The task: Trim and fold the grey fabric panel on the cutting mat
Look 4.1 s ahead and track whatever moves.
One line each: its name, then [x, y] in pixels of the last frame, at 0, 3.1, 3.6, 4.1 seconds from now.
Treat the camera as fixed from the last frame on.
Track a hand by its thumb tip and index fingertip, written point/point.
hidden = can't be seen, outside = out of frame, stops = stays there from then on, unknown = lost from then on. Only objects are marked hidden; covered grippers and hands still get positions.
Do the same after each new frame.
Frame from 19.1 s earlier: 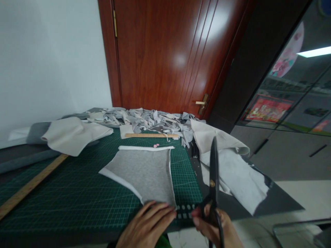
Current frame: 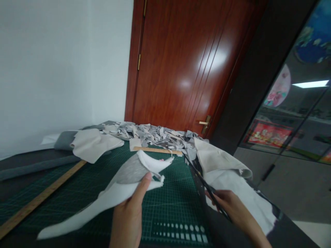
grey fabric panel: [124, 183] [221, 157] [187, 197] [180, 203]
black tailor's scissors: [207, 187] [175, 159] stops
left hand: [148, 175]/[144, 171] [153, 186]/[155, 164] [152, 168]/[146, 152] unknown
right hand: [206, 193]/[211, 208] [205, 116]/[200, 133] [203, 155]/[221, 168] [218, 176]/[223, 175]

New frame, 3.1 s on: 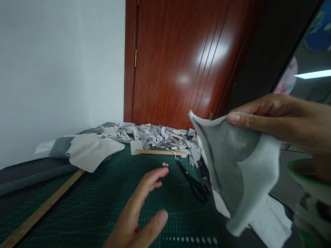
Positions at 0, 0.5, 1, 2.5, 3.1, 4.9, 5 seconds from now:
grey fabric panel: [239, 165] [203, 208] [190, 210] [161, 208] [156, 206] [163, 189] [163, 189]
left hand: [163, 206]/[163, 177] [160, 182]/[150, 159] unknown
right hand: [228, 122]/[216, 141] [226, 170]/[248, 185] [238, 189]/[241, 186] [172, 199]/[173, 184] [172, 199]/[174, 183] [165, 155]/[163, 153] [165, 156]/[164, 154]

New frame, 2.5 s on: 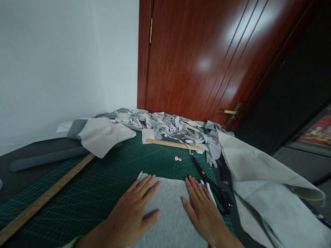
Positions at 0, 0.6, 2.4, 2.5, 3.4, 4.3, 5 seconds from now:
grey fabric panel: [170, 214] [164, 210] [173, 190] stops
short wooden ruler: [174, 145] [174, 145] [171, 144] [172, 144] [166, 188] [177, 188] [179, 187]
left hand: [156, 212]/[162, 185] [140, 213]/[148, 185] unknown
right hand: [182, 200]/[185, 181] [182, 199]/[185, 180] [177, 147]/[175, 145] [177, 148]/[176, 145] [173, 201]/[167, 186] [192, 203]/[182, 189] [210, 209]/[196, 192]

